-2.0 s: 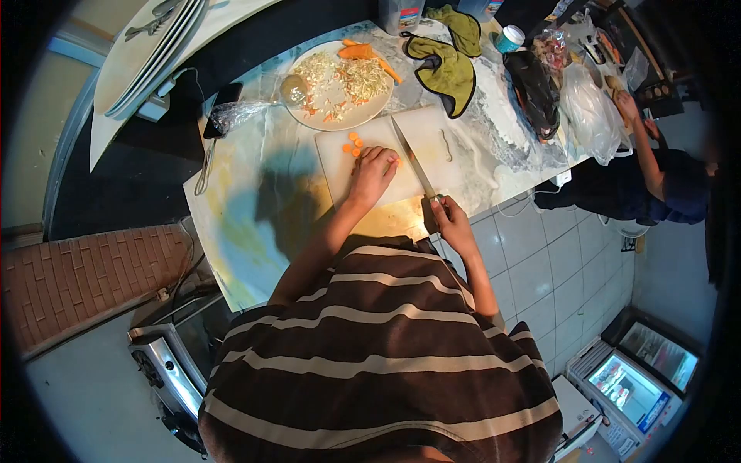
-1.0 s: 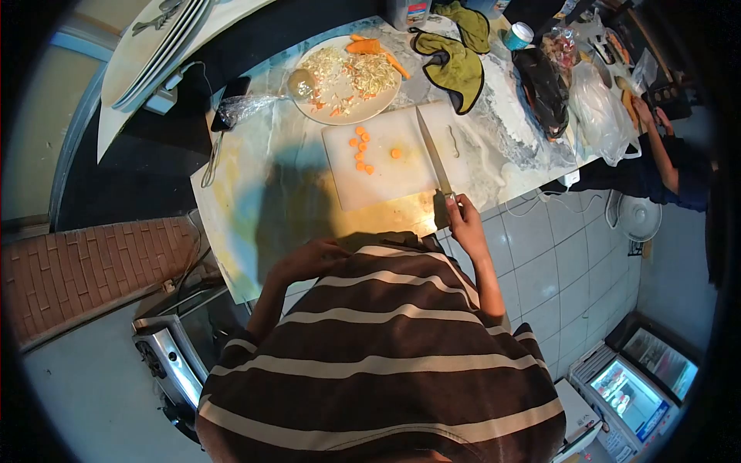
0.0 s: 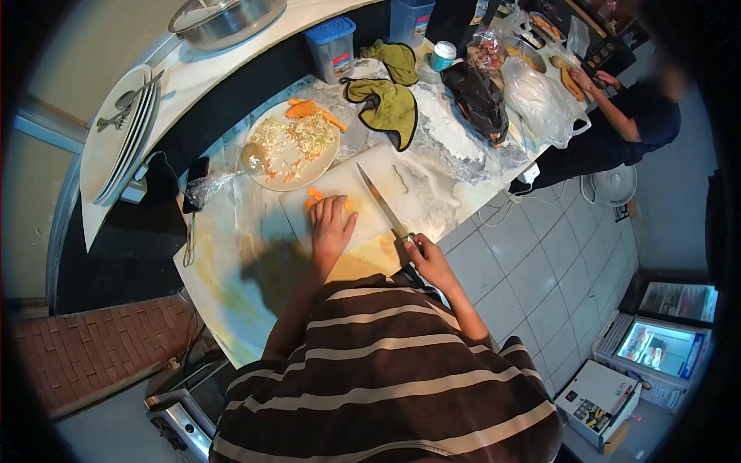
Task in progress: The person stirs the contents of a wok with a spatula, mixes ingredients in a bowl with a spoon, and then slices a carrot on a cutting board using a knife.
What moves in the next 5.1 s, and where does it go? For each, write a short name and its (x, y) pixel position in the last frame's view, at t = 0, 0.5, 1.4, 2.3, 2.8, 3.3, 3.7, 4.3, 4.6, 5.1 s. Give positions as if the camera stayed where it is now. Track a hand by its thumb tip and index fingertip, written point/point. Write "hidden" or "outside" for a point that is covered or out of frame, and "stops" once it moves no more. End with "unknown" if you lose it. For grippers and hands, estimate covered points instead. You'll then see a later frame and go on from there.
kitchen knife: (388, 212) (382, 217) (375, 217) (374, 222) (369, 219) (368, 219) (366, 220) (365, 218) stops
right hand: (406, 240)/(412, 244) (400, 240)/(406, 246) (394, 242)/(397, 251) (393, 244)/(392, 253) (386, 244)/(389, 254) (385, 247)/(388, 257) (384, 247)/(386, 255) (384, 245)/(387, 252) (381, 249)/(388, 250) (377, 239)/(385, 238)

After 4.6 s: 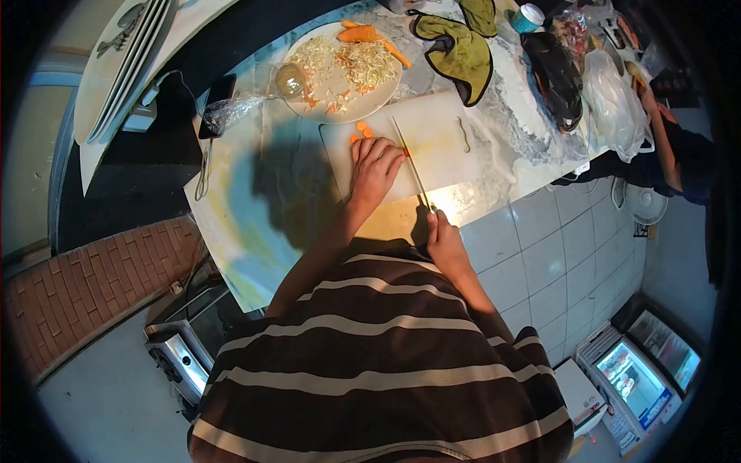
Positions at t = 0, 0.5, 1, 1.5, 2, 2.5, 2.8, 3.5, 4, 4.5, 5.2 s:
right hand: (429, 213)/(434, 213) (427, 201)/(433, 199) (441, 205)/(442, 204) (438, 209)/(441, 213) (437, 213)/(441, 217) (428, 212)/(436, 212) (435, 209)/(442, 212) (434, 211)/(437, 217) (429, 206)/(435, 210) (441, 215)/(449, 220) (449, 204)/(444, 235)

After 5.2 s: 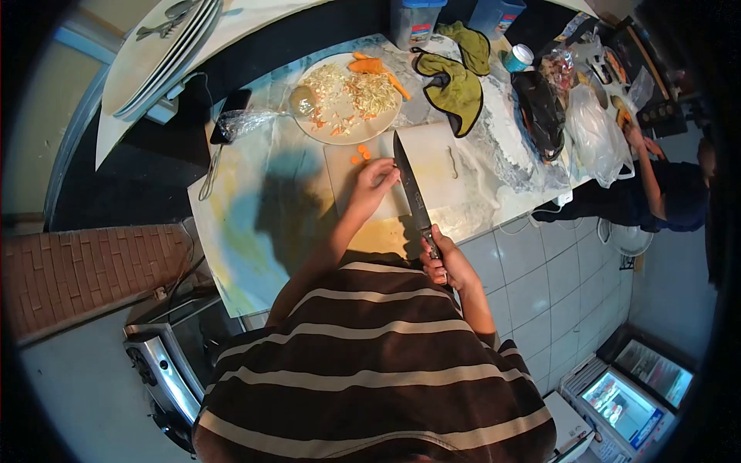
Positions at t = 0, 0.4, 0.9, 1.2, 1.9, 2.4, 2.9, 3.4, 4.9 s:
left hand: (397, 168)/(396, 162) (387, 171)/(390, 164) (388, 171)/(388, 168) (389, 175)/(389, 167) (394, 188)/(392, 172) (395, 190)/(392, 174) (395, 189)/(393, 174) (385, 185)/(389, 172) (384, 164)/(392, 159)

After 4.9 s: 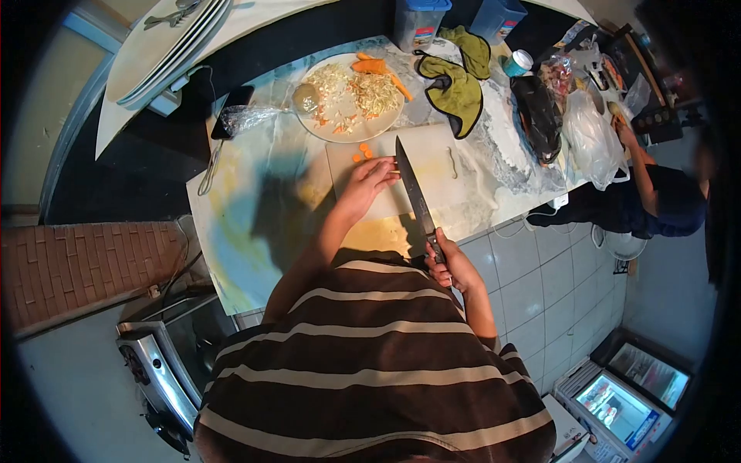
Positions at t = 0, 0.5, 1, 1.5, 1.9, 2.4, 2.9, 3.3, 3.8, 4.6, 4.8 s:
left hand: (387, 162)/(394, 158) (389, 170)/(395, 164) (374, 180)/(380, 169) (387, 184)/(387, 168) (394, 184)/(391, 167) (396, 184)/(393, 161) (389, 192)/(387, 173) stops
right hand: (439, 224)/(435, 253) (441, 226)/(437, 253) (436, 228)/(432, 252) (431, 225)/(422, 244) (434, 224)/(428, 247) (436, 224)/(429, 248) (432, 229)/(431, 235) (436, 210)/(436, 218) (428, 222)/(427, 234) stops

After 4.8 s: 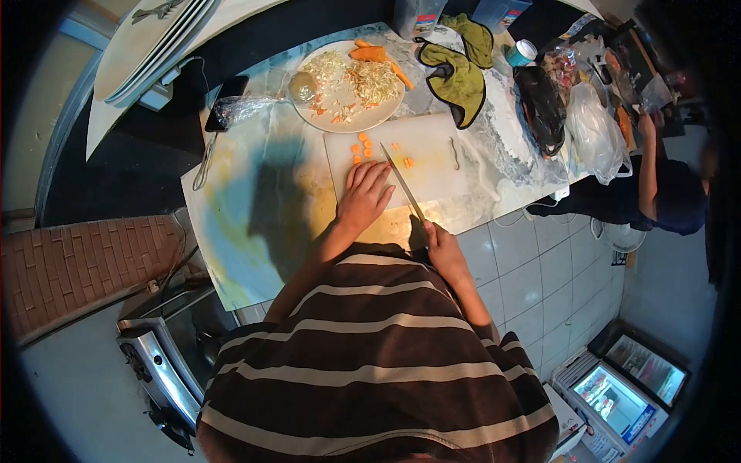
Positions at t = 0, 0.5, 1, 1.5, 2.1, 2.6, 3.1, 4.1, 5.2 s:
right hand: (427, 219)/(426, 227) (426, 219)/(427, 230) (426, 219)/(426, 230) (425, 220)/(427, 231) (425, 221)/(426, 229) (425, 221)/(426, 230) (426, 220)/(425, 229) (426, 217)/(427, 226) (438, 219)/(434, 246)

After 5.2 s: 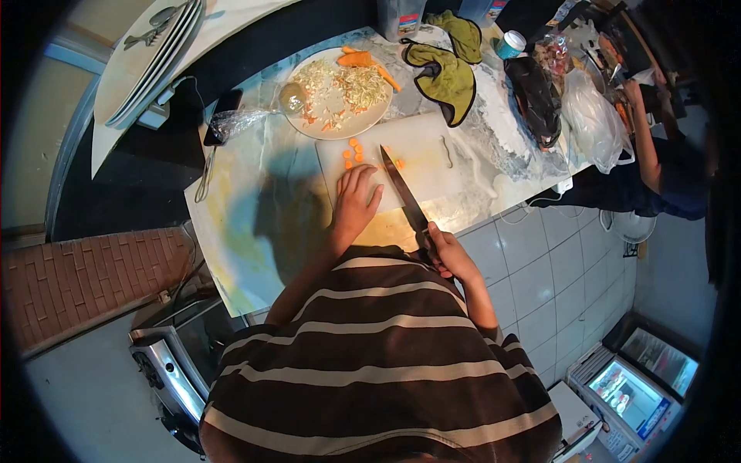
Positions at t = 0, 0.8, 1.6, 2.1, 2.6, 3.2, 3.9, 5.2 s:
round carrot piece: hidden hidden (398, 165) (397, 165) (387, 171) stops
left hand: (380, 185)/(375, 168) (387, 169)/(384, 154) (394, 165)/(394, 151) (400, 171)/(396, 157) (385, 193)/(381, 173) stops
right hand: (431, 219)/(429, 246) (437, 223)/(434, 253) (441, 228)/(439, 241) (438, 224)/(438, 232) (428, 227)/(432, 240) (425, 227)/(427, 241) stops

